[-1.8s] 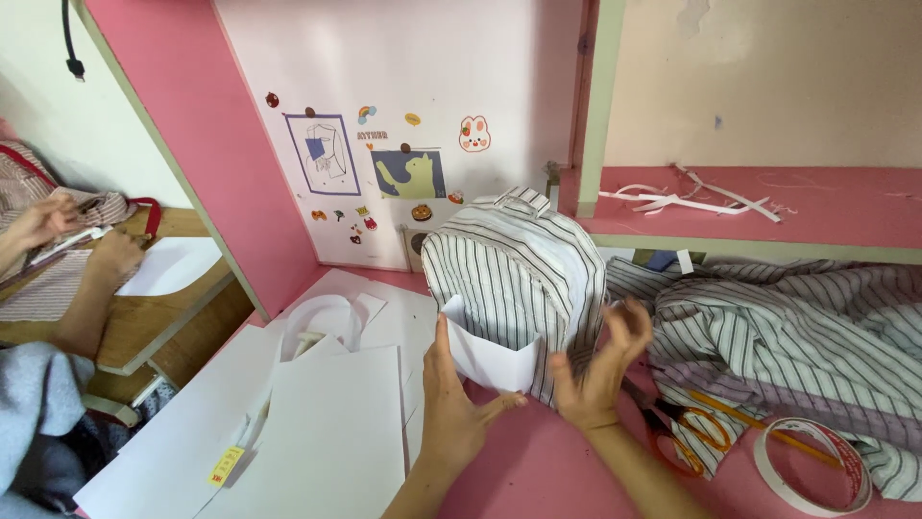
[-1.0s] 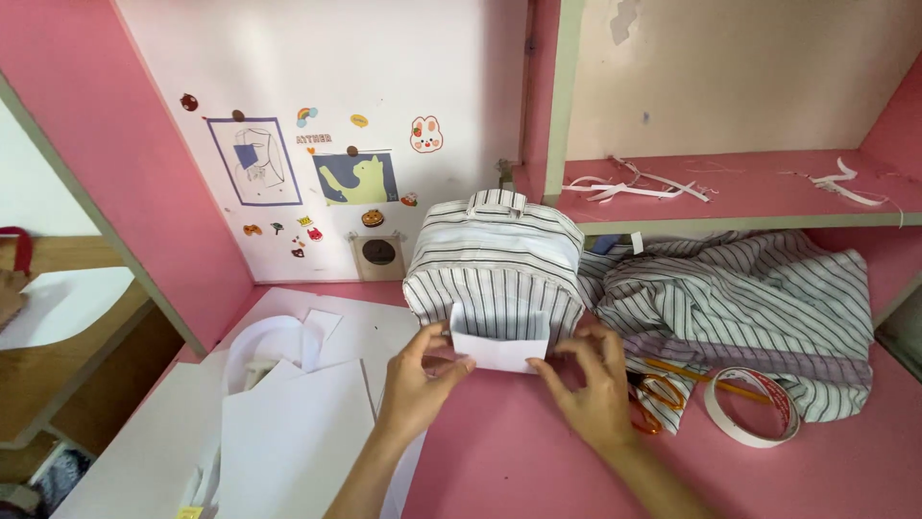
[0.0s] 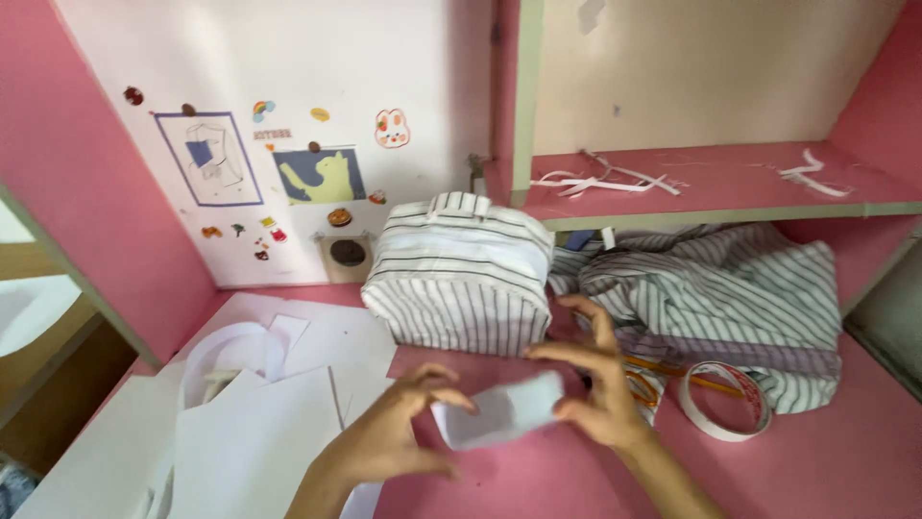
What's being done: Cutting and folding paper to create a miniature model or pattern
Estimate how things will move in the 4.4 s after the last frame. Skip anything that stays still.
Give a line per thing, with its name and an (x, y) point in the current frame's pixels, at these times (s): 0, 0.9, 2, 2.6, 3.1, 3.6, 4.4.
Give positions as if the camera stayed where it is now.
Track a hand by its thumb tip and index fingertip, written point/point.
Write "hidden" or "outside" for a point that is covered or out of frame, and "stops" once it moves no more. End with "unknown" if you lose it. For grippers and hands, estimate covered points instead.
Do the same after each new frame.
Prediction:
folded white paper pocket: (498, 411) (506, 438) stops
orange-handled scissors: (641, 389) (641, 389) (622, 379) (773, 277) (736, 270) (735, 267) (719, 265)
left hand: (459, 482)/(474, 416) (561, 383)/(576, 357) (620, 271)/(624, 261) (613, 251)/(611, 248) (626, 262)/(618, 254) (631, 258)/(618, 250) (618, 265)/(614, 263)
right hand: (561, 412)/(529, 353) (644, 248)/(629, 232) (612, 394)/(628, 387) (792, 301)/(760, 269) (745, 300)/(716, 266) (740, 297)/(720, 263) (739, 285)/(703, 260)

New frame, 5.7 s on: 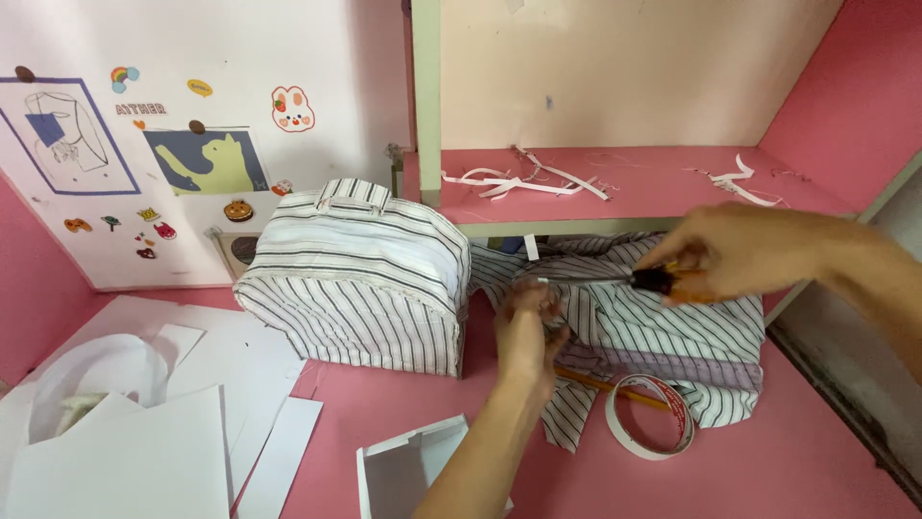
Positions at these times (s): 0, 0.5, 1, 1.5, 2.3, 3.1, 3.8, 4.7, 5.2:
orange-handled scissors: (648, 280) (666, 260) (645, 269) (645, 269) (644, 266) (661, 303) (661, 330) (655, 365) (560, 371)
small white tape piece: (542, 281) (509, 259) (505, 267) (505, 274) (503, 277) (493, 259) (498, 246) (482, 237) (502, 229)
left hand: (543, 297)/(542, 286) (538, 268)/(514, 263) (538, 275)/(506, 271) (541, 274)/(505, 277) (541, 274)/(505, 278) (519, 273)/(498, 264) (551, 279)/(498, 251) (550, 232)/(487, 244) (530, 315)/(495, 239)
right hand: (666, 306)/(632, 280) (670, 285)/(638, 252) (652, 293)/(615, 264) (655, 294)/(613, 268) (656, 290)/(614, 267) (690, 325)/(645, 298) (695, 353)/(656, 316) (693, 382)/(656, 353) (577, 395)/(568, 371)

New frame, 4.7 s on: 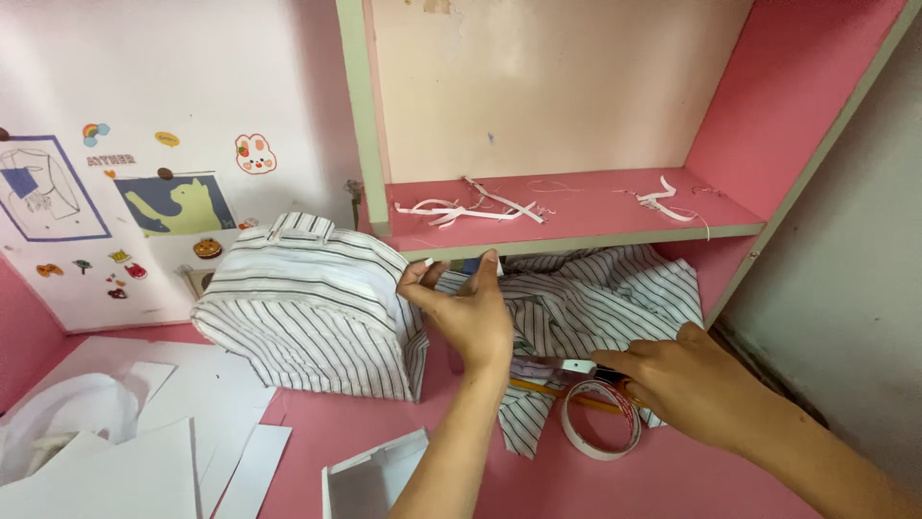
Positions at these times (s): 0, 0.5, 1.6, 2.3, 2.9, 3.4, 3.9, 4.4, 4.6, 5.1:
folded white paper pocket: (372, 479) (372, 479) (367, 400) (397, 388) (421, 390) (404, 395) (372, 387) stops
orange-handled scissors: (595, 371) (512, 382) (454, 390) stops
small white tape piece: (428, 262) (426, 256) (247, 178) (309, 194) (338, 232) (344, 232) (371, 266) (365, 250) (352, 246) (312, 232)
small white tape piece: (457, 294) (448, 301) (309, 233) (332, 254) (350, 304) (348, 298) (355, 297) (353, 296) (349, 288) (360, 299)
left hand: (488, 255)/(433, 268) (452, 329)/(422, 265) (350, 333)/(245, 182) (380, 350)/(307, 203) (342, 311)/(327, 237) (356, 332)/(330, 241) (302, 321)/(342, 261) (300, 323)/(338, 253) (294, 319)/(326, 247) (289, 328)/(284, 242)
right hand: (628, 383)/(596, 359) (529, 403)/(522, 381) (382, 313)/(380, 316) (377, 306)/(377, 332) (385, 322)/(405, 354) (399, 331)/(375, 328) (382, 307)/(377, 283) (365, 298)/(368, 297) (355, 295)/(367, 293) (368, 302)/(381, 302)

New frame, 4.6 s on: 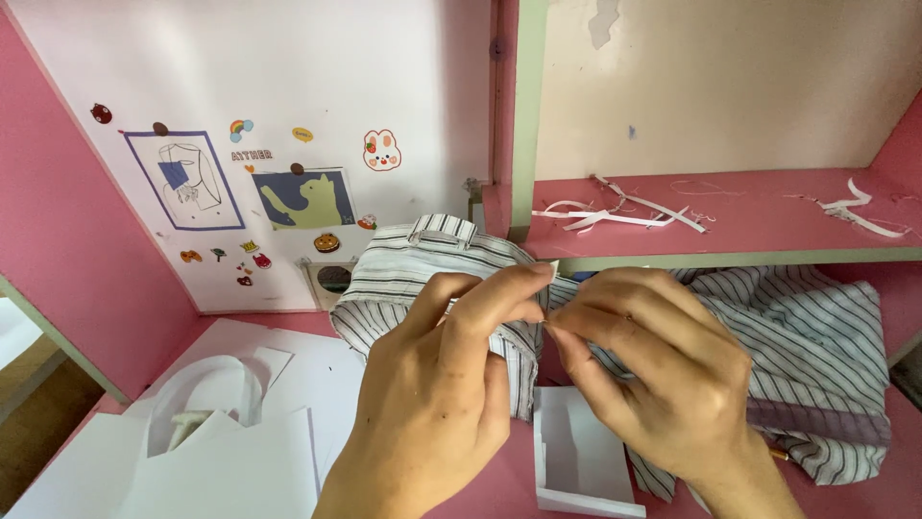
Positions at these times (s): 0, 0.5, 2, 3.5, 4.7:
folded white paper pocket: (582, 454) (582, 454) (572, 453) (589, 377) (564, 340)
small white tape piece: (553, 267) (515, 249) (568, 306) (507, 171) (521, 178)
small white tape piece: (546, 317) (551, 330) hidden (579, 292) (578, 302)
left hand: (471, 346)/(534, 269) (476, 361)/(491, 262) (523, 411)/(564, 312) (566, 332)/(496, 175) (567, 328)/(524, 202)
right hand: (552, 326)/(563, 324) (562, 335)/(579, 336) (580, 385)/(574, 374) (600, 298)/(591, 284) (602, 311)/(581, 316)

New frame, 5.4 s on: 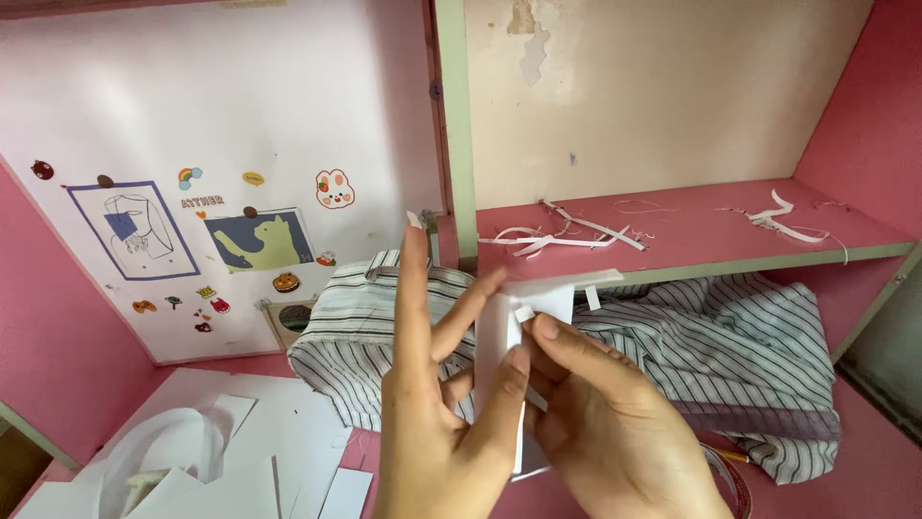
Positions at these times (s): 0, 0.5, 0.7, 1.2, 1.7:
folded white paper pocket: (519, 353) (522, 339) (520, 334) (520, 324) (519, 319)
small white tape piece: (413, 219) (428, 239) (435, 241) (447, 250) (449, 251)
left hand: (523, 345)/(406, 228) (536, 351)/(423, 250) (536, 353)/(427, 252) (543, 352)/(440, 253) (539, 344)/(441, 257)

